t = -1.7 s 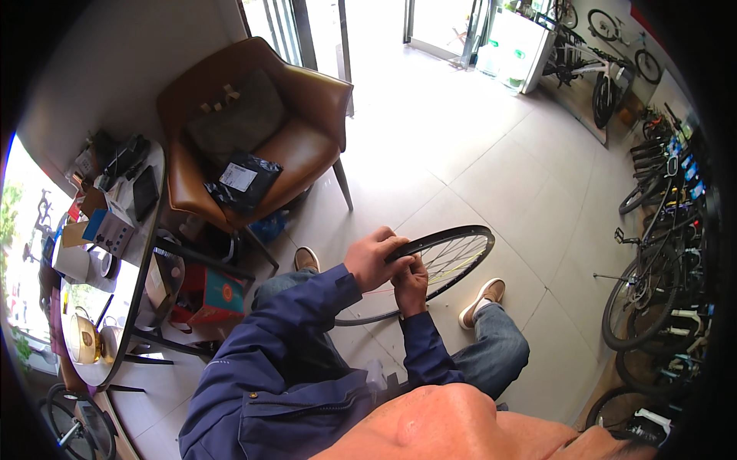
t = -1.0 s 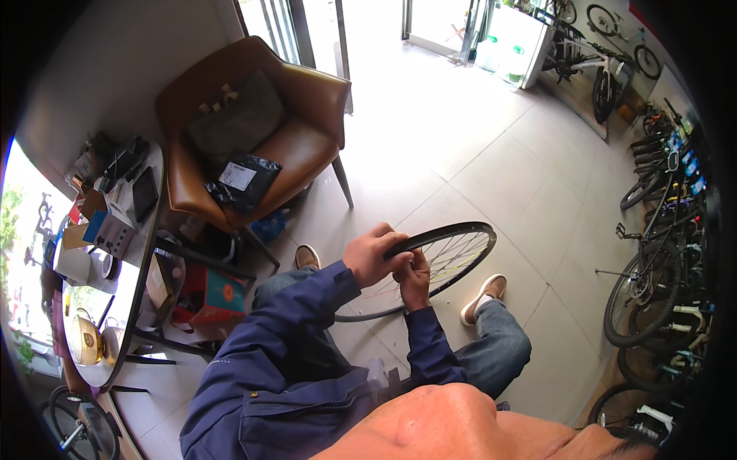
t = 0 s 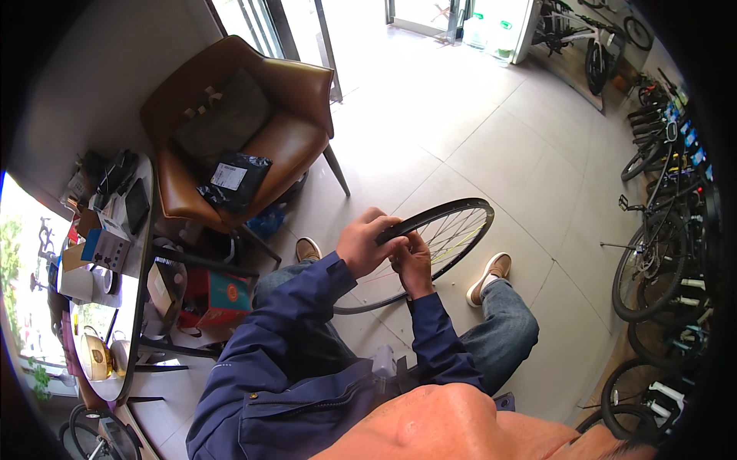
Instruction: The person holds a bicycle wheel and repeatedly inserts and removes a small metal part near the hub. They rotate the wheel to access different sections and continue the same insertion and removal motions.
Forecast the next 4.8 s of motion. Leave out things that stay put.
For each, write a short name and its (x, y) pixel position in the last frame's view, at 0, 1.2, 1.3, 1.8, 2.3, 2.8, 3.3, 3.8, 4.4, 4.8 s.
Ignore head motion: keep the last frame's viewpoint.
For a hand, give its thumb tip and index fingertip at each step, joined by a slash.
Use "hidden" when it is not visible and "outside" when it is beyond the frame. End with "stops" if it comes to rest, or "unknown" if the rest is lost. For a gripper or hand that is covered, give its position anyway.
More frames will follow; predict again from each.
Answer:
black spoked bicycle wheel: (431, 246) (429, 249) (429, 249) (426, 243) (404, 241) (438, 250) (437, 253) (435, 245) (423, 245) (424, 247)
small metal spoke wrench: hidden hidden hidden hidden (408, 231) (396, 241) (394, 245) (393, 246) hidden hidden
left hand: (402, 242)/(399, 221) (400, 243)/(400, 222) (400, 243)/(400, 221) (396, 234)/(393, 217) (382, 227)/(377, 212) (389, 242)/(388, 225) (388, 244)/(387, 227) (391, 247)/(387, 233) (397, 237)/(390, 223) (399, 239)/(392, 224)
right hand: (395, 236)/(391, 232) (397, 237)/(390, 234) (397, 237)/(389, 235) (389, 241)/(385, 240) (411, 229)/(411, 220) (404, 231)/(399, 233) (405, 232)/(397, 237) (398, 236)/(395, 233) (381, 240)/(376, 236) (380, 243)/(376, 237)

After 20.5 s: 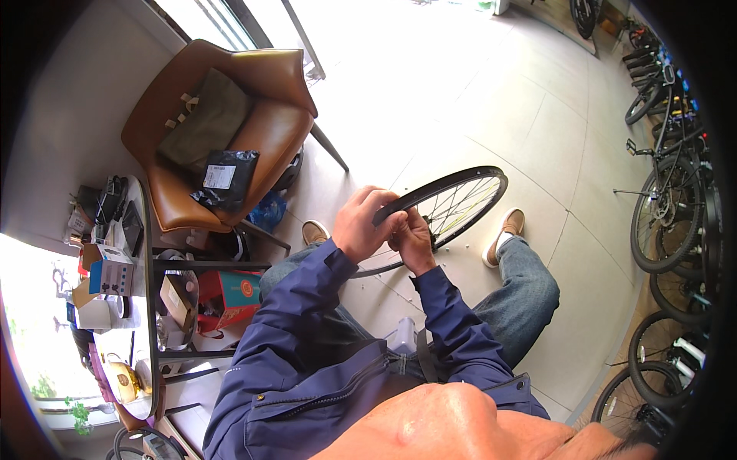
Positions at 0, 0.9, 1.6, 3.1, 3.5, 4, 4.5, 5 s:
black spoked bicycle wheel: (428, 221) (419, 211) (414, 213) (423, 217) stops
right hand: (398, 215)/(387, 205) (388, 217)/(381, 213) (372, 226)/(370, 221) (379, 228)/(376, 233) stops

